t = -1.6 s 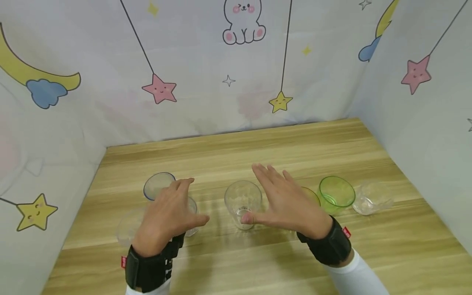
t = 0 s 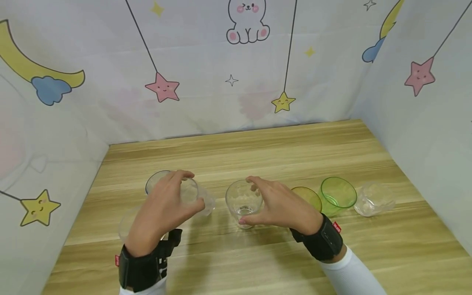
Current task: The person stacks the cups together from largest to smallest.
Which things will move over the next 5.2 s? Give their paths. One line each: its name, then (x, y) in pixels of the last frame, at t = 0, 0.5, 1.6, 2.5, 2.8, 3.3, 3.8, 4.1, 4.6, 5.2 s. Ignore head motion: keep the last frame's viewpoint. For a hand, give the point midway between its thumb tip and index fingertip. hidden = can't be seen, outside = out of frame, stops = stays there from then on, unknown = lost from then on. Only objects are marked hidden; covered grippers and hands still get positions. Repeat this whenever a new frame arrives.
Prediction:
clear faceted plastic cup: (195, 197) (197, 191) (207, 184) (219, 185) (226, 187) (238, 190) (239, 192) (244, 194) stops
left hand: (194, 186) (192, 179) (194, 173) (209, 173) (218, 177) (237, 185) (244, 187) (250, 189) (252, 188) (246, 191)

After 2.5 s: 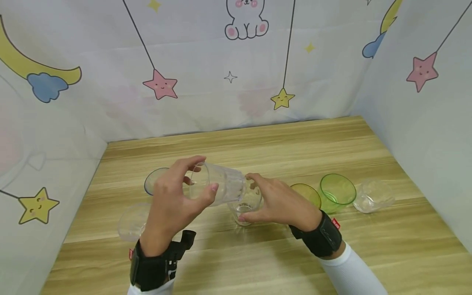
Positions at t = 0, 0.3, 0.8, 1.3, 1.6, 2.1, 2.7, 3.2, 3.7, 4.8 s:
clear faceted plastic cup: (217, 184) (224, 186) (236, 188) (237, 190) (242, 191) (244, 191) (241, 192) stops
left hand: (207, 171) (216, 175) (236, 183) (242, 185) (248, 187) (250, 186) (244, 189) (231, 190) (219, 188) (193, 184)

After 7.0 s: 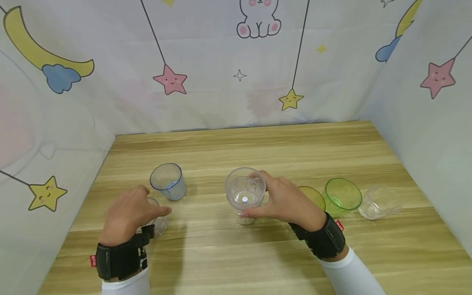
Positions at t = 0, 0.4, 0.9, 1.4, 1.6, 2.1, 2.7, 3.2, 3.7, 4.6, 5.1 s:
clear faceted plastic cup: (150, 218) (150, 217) (149, 211) (149, 207) (152, 204) (161, 199) (169, 192) (178, 183) (188, 175) (212, 174) (225, 178)
left hand: (157, 202) (155, 204) (150, 197) (152, 192) (155, 188) (164, 185) (169, 179) (179, 175) (185, 168) (199, 170) (216, 171)

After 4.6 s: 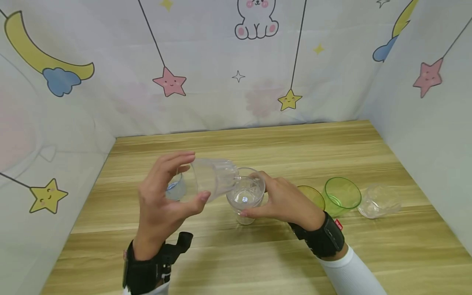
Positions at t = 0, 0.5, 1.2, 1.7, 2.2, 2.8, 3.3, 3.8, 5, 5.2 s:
clear faceted plastic cup: (209, 179) (222, 182) (238, 182) (241, 181) stops
left hand: (197, 173) (214, 173) (241, 172) (246, 173) (254, 174) (251, 175) (239, 175) (224, 182) (194, 171) (189, 169)

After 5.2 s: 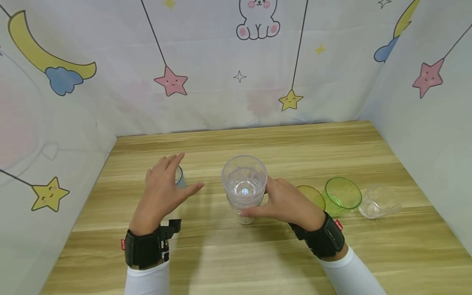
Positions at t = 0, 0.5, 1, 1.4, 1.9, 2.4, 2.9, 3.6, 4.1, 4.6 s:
blue translucent plastic cup: (170, 181) (170, 181) (170, 181) (170, 181) (170, 181) (171, 180) (173, 175) (176, 170) (179, 167) (180, 165)
left hand: (190, 169) (181, 167) (177, 167) (175, 167) (171, 171) (171, 171) (171, 168) (174, 161) (177, 158) (179, 156)

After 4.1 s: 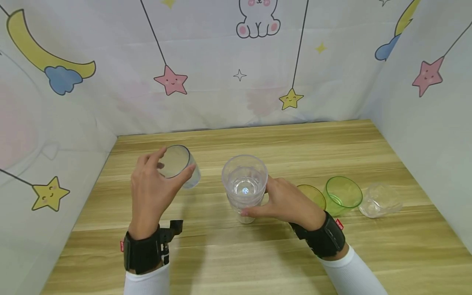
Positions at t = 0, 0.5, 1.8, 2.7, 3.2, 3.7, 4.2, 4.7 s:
blue translucent plastic cup: (179, 166) (180, 164) (186, 159) (195, 159) (204, 161) (219, 165) (227, 166) (233, 168)
left hand: (177, 157) (179, 155) (174, 151) (177, 153) (183, 156) (206, 160) (222, 162) (229, 162)

